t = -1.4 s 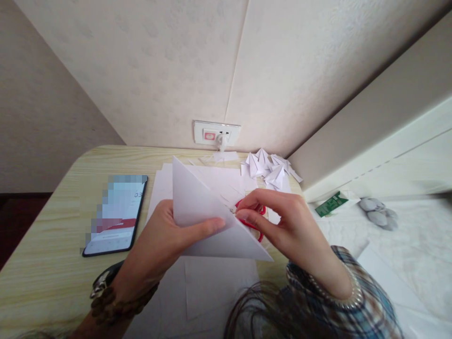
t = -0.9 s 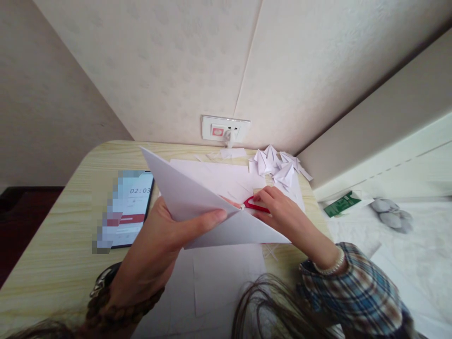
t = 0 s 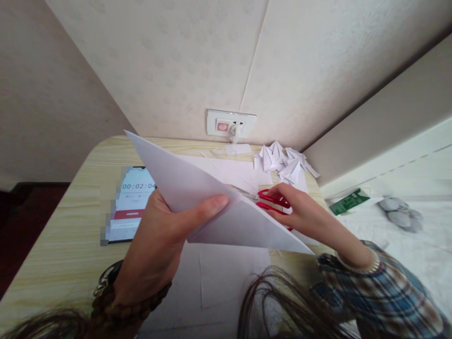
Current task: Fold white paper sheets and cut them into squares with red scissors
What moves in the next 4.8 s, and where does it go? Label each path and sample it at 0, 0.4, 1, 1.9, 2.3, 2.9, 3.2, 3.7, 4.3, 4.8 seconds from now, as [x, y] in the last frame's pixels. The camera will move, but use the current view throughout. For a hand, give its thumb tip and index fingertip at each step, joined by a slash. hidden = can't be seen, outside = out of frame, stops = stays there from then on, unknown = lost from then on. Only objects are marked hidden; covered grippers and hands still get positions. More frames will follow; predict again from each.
folded white paper sheet: [215, 209] [202, 200] [168, 212] [173, 219] [173, 219] [176, 218] [177, 217] [182, 217] [189, 214] [194, 214]
red-handled scissors: [263, 199] [314, 184] [303, 239] [291, 226] [290, 225] [291, 225] [290, 225] [290, 223] [289, 222] [289, 225]
left hand: [231, 197]/[219, 190] [235, 200]/[229, 192] [239, 207]/[241, 210] [248, 217]/[242, 219] [249, 222]/[243, 219] [244, 229]/[248, 217] [242, 225]/[246, 218] [239, 222]/[245, 219] [240, 217]/[245, 220] [243, 219]/[245, 222]
right hand: [266, 208]/[268, 200] [307, 203]/[310, 179] [307, 243]/[307, 214] [298, 232]/[299, 209] [302, 230]/[297, 210] [306, 229]/[299, 208] [306, 229]/[298, 205] [303, 225]/[295, 207] [301, 237]/[292, 211] [295, 235]/[296, 213]

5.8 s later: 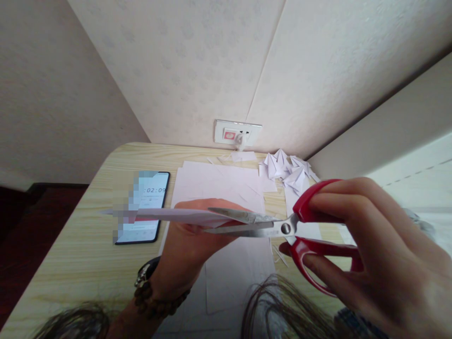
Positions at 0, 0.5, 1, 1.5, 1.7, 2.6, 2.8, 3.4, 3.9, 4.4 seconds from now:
folded white paper sheet: [206, 218] [204, 218] [215, 212] [235, 216] [234, 214] [251, 171] [251, 172] [255, 172] [249, 177] [252, 175]
red-handled scissors: [292, 228] [294, 228] [305, 217] [264, 199] [259, 196] [264, 213] stops
left hand: [254, 226]/[254, 224] [254, 226]/[254, 225] [253, 218]/[250, 216] [239, 202]/[241, 192] [241, 203]/[239, 194] [217, 177]/[222, 172] [214, 176]/[215, 172] [220, 183]/[217, 175] stops
right hand: [300, 242]/[299, 220] [303, 242]/[299, 223] [309, 233]/[311, 215] [261, 207]/[260, 200] [258, 208]/[256, 200] [276, 183]/[276, 195] [274, 184]/[273, 196] [275, 186]/[275, 198] stops

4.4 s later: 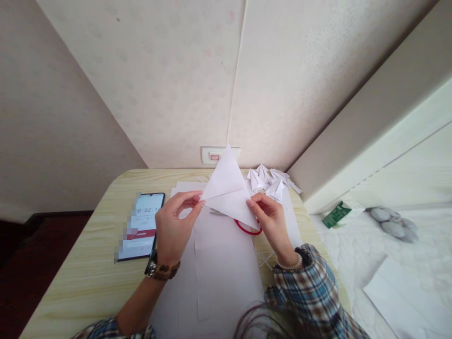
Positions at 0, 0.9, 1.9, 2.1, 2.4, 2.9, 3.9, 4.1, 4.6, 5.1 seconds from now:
folded white paper sheet: [230, 190] [226, 190] [227, 193] [226, 194] [224, 194] [223, 191] [226, 192] [233, 197] [249, 203] [263, 208]
left hand: [203, 201]/[202, 195] [200, 196]/[200, 198] [199, 197]/[206, 193] [200, 196]/[205, 192] [199, 197]/[203, 192] [197, 196]/[200, 190] [198, 201]/[204, 198] [205, 209]/[213, 206] [218, 220]/[224, 217] [225, 223]/[227, 225]
right hand: [247, 200]/[248, 209] [251, 203]/[247, 189] [249, 203]/[241, 194] [248, 205]/[239, 194] [246, 206]/[238, 193] [247, 207]/[242, 194] [279, 214]/[250, 207] [280, 208]/[257, 208] [292, 208]/[268, 199] [285, 197]/[277, 198]

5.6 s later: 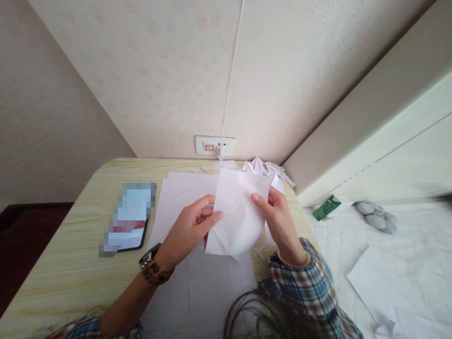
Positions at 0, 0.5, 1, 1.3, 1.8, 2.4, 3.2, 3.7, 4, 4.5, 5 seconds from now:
folded white paper sheet: [239, 214] [228, 208] [229, 207] [235, 209] [226, 210] [227, 213] [235, 230] [233, 228] stops
left hand: [227, 216]/[226, 208] [215, 202]/[206, 209] [218, 207]/[218, 214] [226, 218]/[230, 214] [217, 206]/[222, 210] [219, 211]/[218, 209] [228, 220]/[221, 220] [223, 211]/[218, 221] stops
right hand: [249, 194]/[245, 189] [241, 202]/[235, 181] [238, 199]/[237, 188] [241, 196]/[244, 201] [240, 208]/[220, 190] [231, 212]/[228, 182] [231, 202]/[235, 202] stops

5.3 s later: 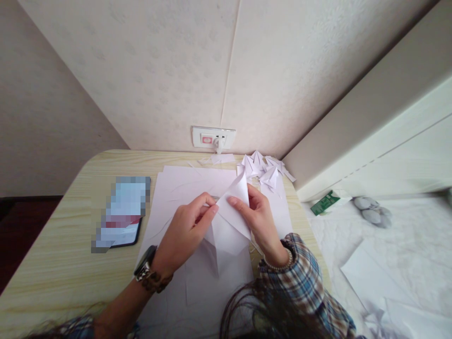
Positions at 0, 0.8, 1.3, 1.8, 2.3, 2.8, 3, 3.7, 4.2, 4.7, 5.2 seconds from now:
folded white paper sheet: [228, 224] [233, 232] [233, 237] [225, 218] [215, 206] [212, 197] [215, 198] [224, 192] [225, 190] [237, 203] [228, 222]
left hand: [220, 206]/[214, 217] [222, 212]/[215, 224] [225, 216]/[218, 227] [212, 204]/[208, 215] [198, 195]/[195, 206] [190, 189]/[187, 200] [192, 190]/[201, 193] [201, 202]/[216, 195] [213, 196]/[209, 200] [222, 217]/[225, 209] [223, 205]/[221, 219]
right hand: [229, 197]/[232, 197] [249, 185]/[254, 196] [256, 182]/[259, 198] [235, 193]/[239, 212] [226, 201]/[232, 218] [225, 199]/[230, 218] [239, 196]/[225, 193] [237, 191]/[237, 173] [235, 192]/[239, 176] [254, 182]/[255, 182] [238, 191]/[251, 196]

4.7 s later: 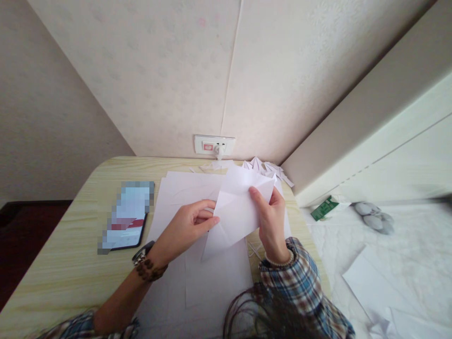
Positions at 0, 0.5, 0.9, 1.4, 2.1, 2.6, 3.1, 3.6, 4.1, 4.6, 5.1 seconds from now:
folded white paper sheet: [236, 207] [226, 225] [219, 223] [207, 214] [218, 210] [219, 202] [229, 213] [231, 212] [233, 216] stops
left hand: [221, 221]/[224, 213] [222, 209]/[220, 222] [211, 198]/[209, 219] [192, 184]/[210, 187] [215, 210]/[213, 194] [218, 207]/[217, 205] [221, 213]/[217, 227] [223, 216]/[224, 221] [221, 212]/[218, 229] [224, 215]/[224, 225] [221, 213]/[219, 228]
right hand: [252, 187]/[253, 187] [236, 195]/[248, 200] [230, 202]/[235, 203] [225, 216]/[205, 200] [231, 198]/[236, 204] [234, 195]/[241, 204] [230, 199]/[232, 200] [231, 199]/[235, 200] [239, 194]/[239, 204] [238, 194]/[239, 202] [234, 198]/[238, 201]

